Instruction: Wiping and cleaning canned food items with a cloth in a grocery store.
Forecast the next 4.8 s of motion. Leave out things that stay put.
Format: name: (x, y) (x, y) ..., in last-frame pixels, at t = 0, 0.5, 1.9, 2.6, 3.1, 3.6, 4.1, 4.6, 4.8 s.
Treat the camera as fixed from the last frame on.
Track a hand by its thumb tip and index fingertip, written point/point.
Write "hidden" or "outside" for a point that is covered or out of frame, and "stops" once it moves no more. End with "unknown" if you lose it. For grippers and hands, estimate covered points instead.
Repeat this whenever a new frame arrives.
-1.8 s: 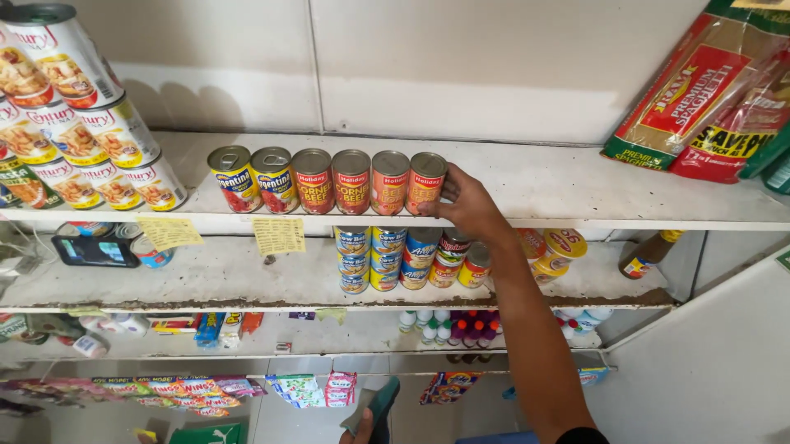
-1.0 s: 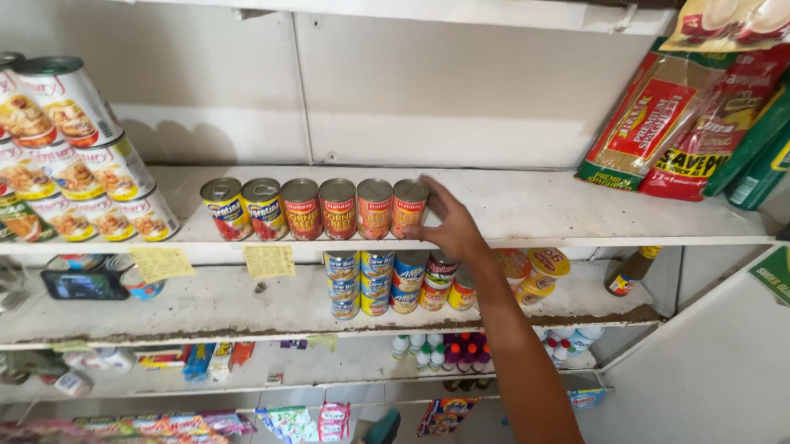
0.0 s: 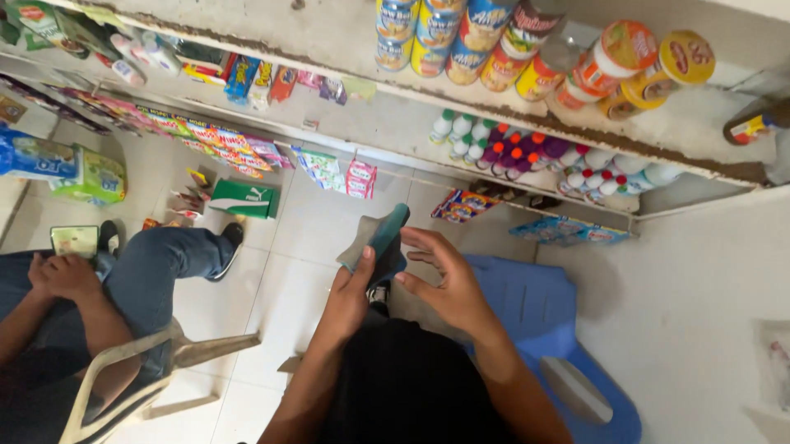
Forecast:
teal and grey cloth: (379, 244) (380, 257) (340, 288) (359, 299) (342, 338) (317, 364) (377, 390) (340, 415) (364, 429)
red and yellow Fiesta meat loaf can: hidden hidden (498, 219) (446, 224) (410, 255) (400, 341) (405, 416) outside (393, 437)
small silver-topped can: hidden hidden (458, 258) (404, 274) (404, 274) (404, 274) hidden hidden hidden
left hand: (378, 234)/(385, 251) (381, 253)/(381, 263) (338, 287)/(337, 299) (365, 290)/(360, 304) (341, 329)/(331, 339) (312, 370)/(312, 382) (396, 430)/(393, 432) outside outside/(379, 443)
right hand: (395, 278)/(403, 227) (398, 276)/(406, 234) (448, 248)/(456, 231) (423, 237)/(453, 215) (395, 261)/(421, 240) (383, 340)/(412, 318) (412, 388)/(409, 364) outside/(370, 411) outside/(397, 395)

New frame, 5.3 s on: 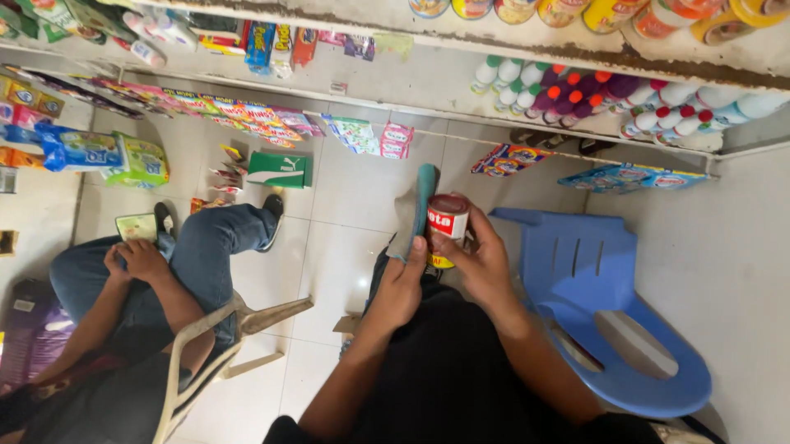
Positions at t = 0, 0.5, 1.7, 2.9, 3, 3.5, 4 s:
left hand: (422, 236)/(433, 230) (426, 238)/(440, 234) (429, 225)/(444, 250) (431, 244)/(445, 228) (432, 243)/(446, 228) (436, 245)/(450, 228) (433, 242)/(448, 238)
right hand: (432, 241)/(454, 196) (432, 246)/(454, 202) (432, 241)/(452, 201) (443, 246)/(464, 203) (443, 247)/(464, 205) (445, 248)/(463, 209) (443, 249)/(461, 211)

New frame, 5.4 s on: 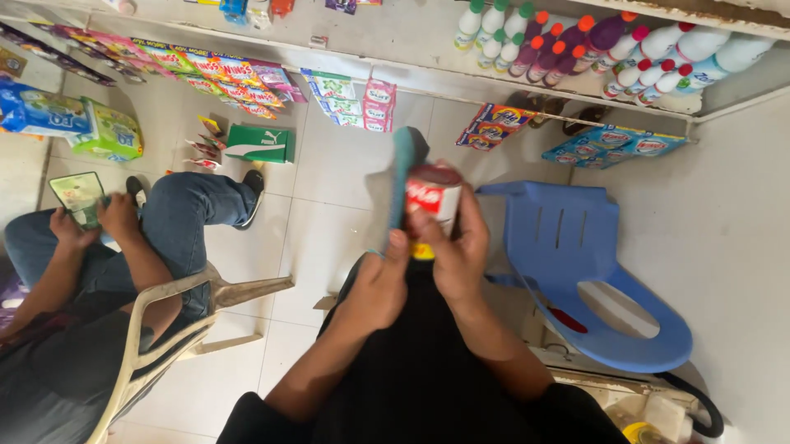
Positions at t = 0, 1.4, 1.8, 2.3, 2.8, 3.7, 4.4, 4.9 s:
teal and grey cloth: (400, 183) (424, 198) (433, 199) stops
red and yellow Fiesta meat loaf can: (431, 211) (461, 229) (471, 228) (481, 222) stops
left hand: (401, 233)/(422, 212) (438, 236)/(465, 241) (448, 242)/(463, 218) (451, 244)/(465, 215) (450, 240)/(473, 237) (454, 238)/(459, 204) (452, 238)/(459, 207) (451, 234)/(465, 210)
right hand: (412, 213)/(436, 166) (448, 232)/(467, 188) (459, 228)/(479, 183) (469, 223)/(489, 177) (467, 221)/(482, 177) (467, 221)/(481, 181) (469, 220)/(477, 189) (471, 217)/(481, 184)

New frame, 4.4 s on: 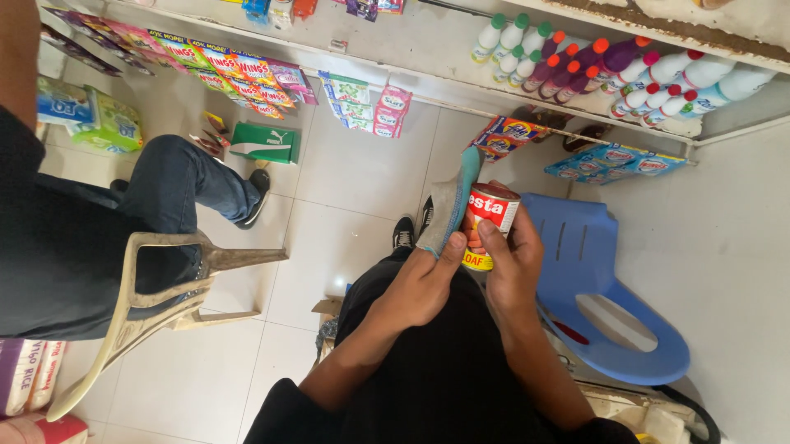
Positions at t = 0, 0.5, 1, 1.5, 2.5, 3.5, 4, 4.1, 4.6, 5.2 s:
red and yellow Fiesta meat loaf can: (489, 226) (487, 224) (488, 224) (493, 215) (486, 221) (493, 222) (490, 229) (488, 226) (504, 221) (498, 233)
left hand: (464, 240)/(469, 210) (464, 236)/(476, 213) (466, 233)/(478, 225) (465, 235)/(475, 209) (461, 237)/(470, 203) (456, 245)/(477, 213) (460, 243)/(472, 210) (453, 240)/(468, 236) (472, 245)/(481, 218) (461, 236)/(477, 204)
right hand: (480, 223)/(488, 193) (482, 221)/(492, 188) (480, 222)/(493, 183) (486, 212)/(496, 186) (476, 225)/(496, 170) (489, 221)/(500, 173) (481, 231)/(497, 180) (480, 230)/(497, 178) (494, 222)/(508, 177) (474, 248)/(493, 197)

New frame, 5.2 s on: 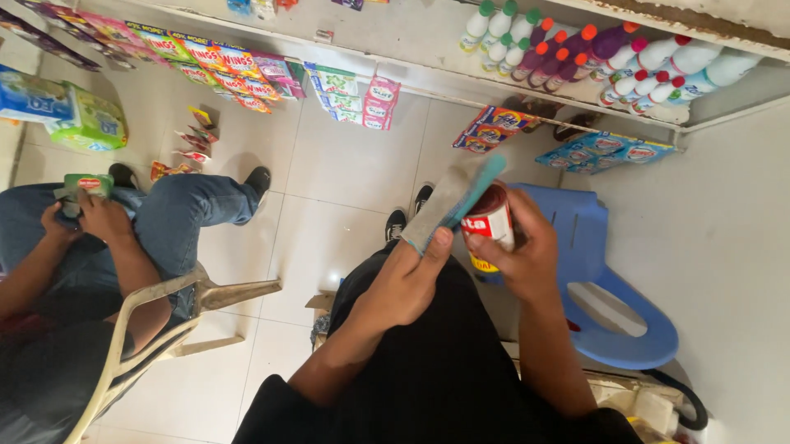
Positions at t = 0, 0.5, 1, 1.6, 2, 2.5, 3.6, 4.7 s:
teal and grey cloth: (454, 201) (463, 214) (470, 213) (462, 210) (452, 208) (451, 210) (455, 212) (460, 217)
red and yellow Fiesta meat loaf can: (488, 228) (490, 242) (495, 242) (480, 249) (471, 246) (479, 247) (477, 249) (486, 250)
left hand: (450, 233)/(466, 199) (452, 241)/(472, 217) (460, 236)/(478, 222) (450, 230)/(470, 221) (435, 223)/(457, 231) (439, 220)/(452, 234) (436, 221)/(450, 247) (458, 229)/(455, 257)
right hand: (464, 244)/(483, 192) (463, 262)/(477, 213) (470, 258)/(484, 220) (456, 261)/(471, 223) (451, 256)/(469, 217) (456, 257)/(474, 218) (461, 260)/(473, 226) (475, 256)/(481, 227)

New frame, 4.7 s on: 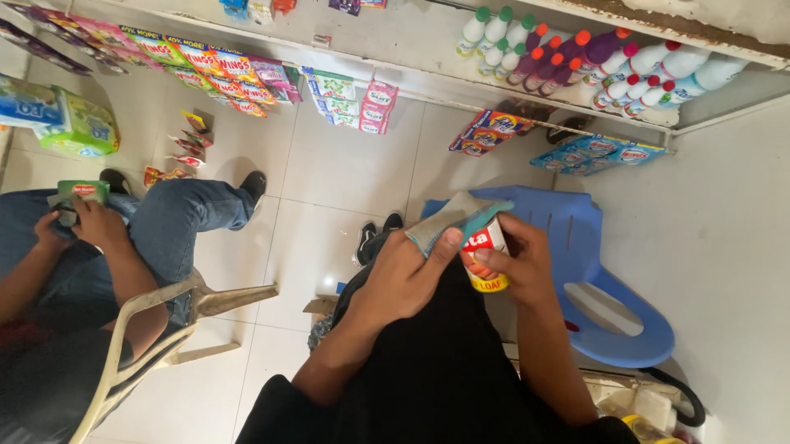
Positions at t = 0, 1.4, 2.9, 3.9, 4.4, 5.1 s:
left hand: (458, 231)/(454, 259) (453, 226)/(445, 266) (451, 219)/(430, 274) stops

